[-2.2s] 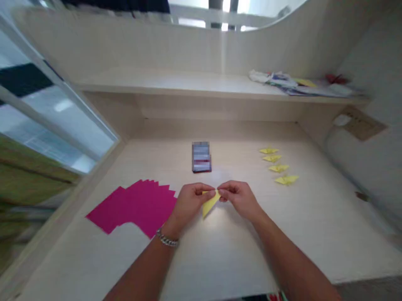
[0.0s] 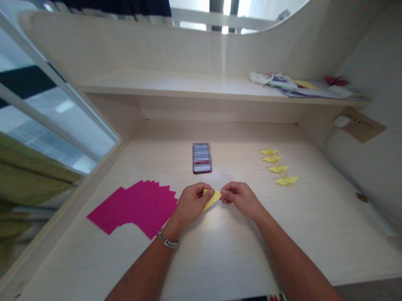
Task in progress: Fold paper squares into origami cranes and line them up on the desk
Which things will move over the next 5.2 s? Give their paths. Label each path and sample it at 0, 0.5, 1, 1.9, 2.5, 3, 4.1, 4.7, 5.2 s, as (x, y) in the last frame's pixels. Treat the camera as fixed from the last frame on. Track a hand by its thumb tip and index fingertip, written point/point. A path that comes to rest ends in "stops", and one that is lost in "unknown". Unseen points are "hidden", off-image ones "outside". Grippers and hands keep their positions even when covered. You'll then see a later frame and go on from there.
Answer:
yellow folded origami paper: (212, 200) (212, 198) (214, 206) (213, 202) (224, 197) (223, 202) (225, 199) (219, 188) (214, 177)
left hand: (213, 191)/(213, 195) (212, 191)/(212, 194) (217, 198)/(217, 201) (216, 193)/(217, 196) (212, 195)/(215, 198) (215, 198)/(217, 200) (217, 197)/(218, 200) (225, 196)/(220, 186) (218, 183)/(213, 178)
right hand: (221, 193)/(221, 196) (223, 191)/(222, 194) (221, 200)/(217, 202) (222, 191)/(222, 193) (231, 185)/(231, 190) (221, 190)/(222, 192) (224, 187)/(225, 190) (218, 178)/(221, 185) (217, 174)/(216, 174)

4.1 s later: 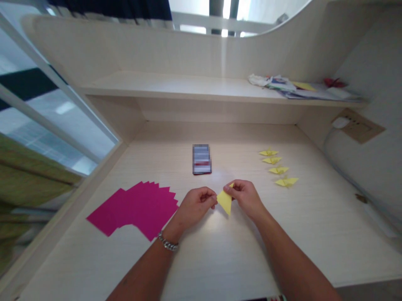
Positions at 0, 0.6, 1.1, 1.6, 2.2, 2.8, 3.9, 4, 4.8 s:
yellow folded origami paper: (225, 201) (219, 190) (214, 178) (214, 178) (216, 180) (216, 187) (215, 192) (215, 191) (221, 185)
left hand: (216, 198)/(218, 201) (225, 197)/(220, 187) (218, 185)/(213, 179) (217, 187)/(213, 183) (218, 186)/(216, 182) (218, 191)/(216, 188) (214, 189)/(211, 187) (214, 188)/(211, 184) (212, 183)/(214, 180)
right hand: (224, 188)/(225, 191) (218, 179)/(221, 186) (217, 175)/(216, 176) (215, 182)/(215, 180) (216, 180)/(214, 177) (218, 185)/(214, 182) (215, 191)/(213, 187) (216, 190)/(213, 187) (224, 187)/(218, 184)

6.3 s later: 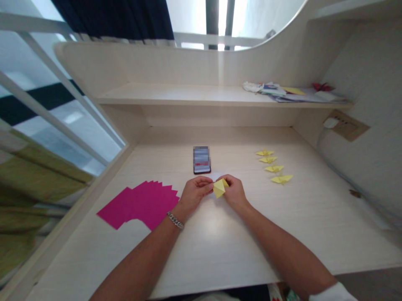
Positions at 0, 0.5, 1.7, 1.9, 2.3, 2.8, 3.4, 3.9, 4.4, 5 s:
yellow folded origami paper: (219, 187) (218, 185) (215, 183) (215, 183) (216, 184) (216, 185) (216, 184) (213, 179) stops
right hand: (217, 187)/(217, 183) (218, 183)/(221, 177) (219, 179)/(218, 176) (219, 179)/(218, 175) (220, 178)/(219, 175) (220, 178)/(218, 175) (219, 178)/(219, 175) (217, 184)/(220, 176) stops

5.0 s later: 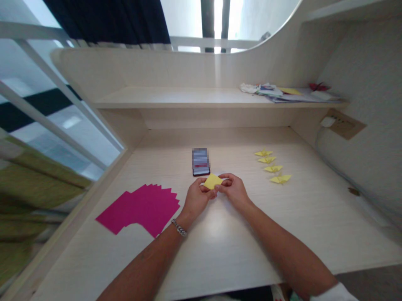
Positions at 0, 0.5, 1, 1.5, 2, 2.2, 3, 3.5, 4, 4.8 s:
yellow folded origami paper: (212, 181) (212, 181) (213, 191) (213, 189) (212, 186) (212, 184) (213, 189) (213, 192) (213, 195) (213, 199)
left hand: (218, 190)/(212, 182) (219, 192)/(214, 183) (214, 185)/(213, 187) (211, 182)/(211, 186) (213, 185)/(213, 185) (212, 182)/(212, 186) (210, 183)/(211, 182) (212, 190)/(211, 188) (211, 191)/(211, 189) (212, 193)/(212, 193)
right hand: (215, 188)/(218, 179) (218, 182)/(219, 182) (215, 188)/(218, 190) (217, 182)/(216, 187) (216, 181)/(216, 188) (217, 180)/(216, 188) (216, 182)/(217, 189) (215, 188)/(216, 190) (215, 191)/(213, 187) (214, 192)/(212, 191)

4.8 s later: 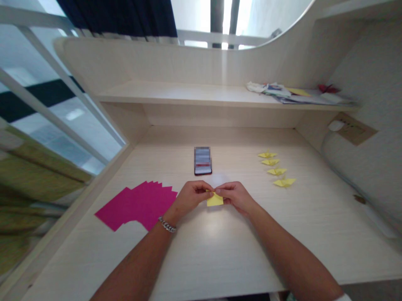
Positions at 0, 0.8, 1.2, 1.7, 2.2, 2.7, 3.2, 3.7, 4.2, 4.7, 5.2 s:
left hand: (214, 194)/(214, 193) (212, 186)/(214, 184) (213, 189)/(211, 184) (211, 185)/(210, 182) (213, 188)/(210, 183) (212, 188)/(210, 182) (212, 188)/(210, 182) (214, 191)/(210, 184) (212, 186)/(211, 183) (214, 190)/(211, 184) (211, 186)/(204, 180)

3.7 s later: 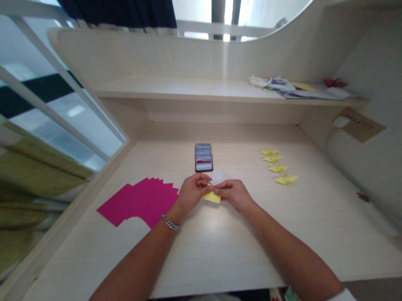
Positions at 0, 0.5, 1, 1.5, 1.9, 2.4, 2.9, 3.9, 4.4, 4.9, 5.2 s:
yellow folded origami paper: (212, 196) (213, 194) (214, 195) (211, 191) (213, 189) (215, 194) (230, 186) (213, 197) (217, 198) (215, 181) (217, 186)
left hand: (215, 188)/(211, 181) (213, 184)/(212, 180) (215, 187)/(212, 181) (212, 183)/(205, 177) (211, 181)/(204, 176) (213, 189)/(214, 192) (203, 188)/(206, 190) (210, 188)/(209, 192) (214, 186)/(212, 192) (217, 186)/(215, 180) (218, 189)/(218, 185)
right hand: (215, 191)/(215, 189) (214, 191)/(216, 189) (215, 189)/(216, 192) (216, 187)/(216, 192) (218, 185)/(218, 189) (220, 188)/(218, 190) (231, 181)/(231, 184) (226, 195)/(223, 198) (218, 194)/(218, 197) (220, 181)/(220, 185) (222, 183)/(223, 183)

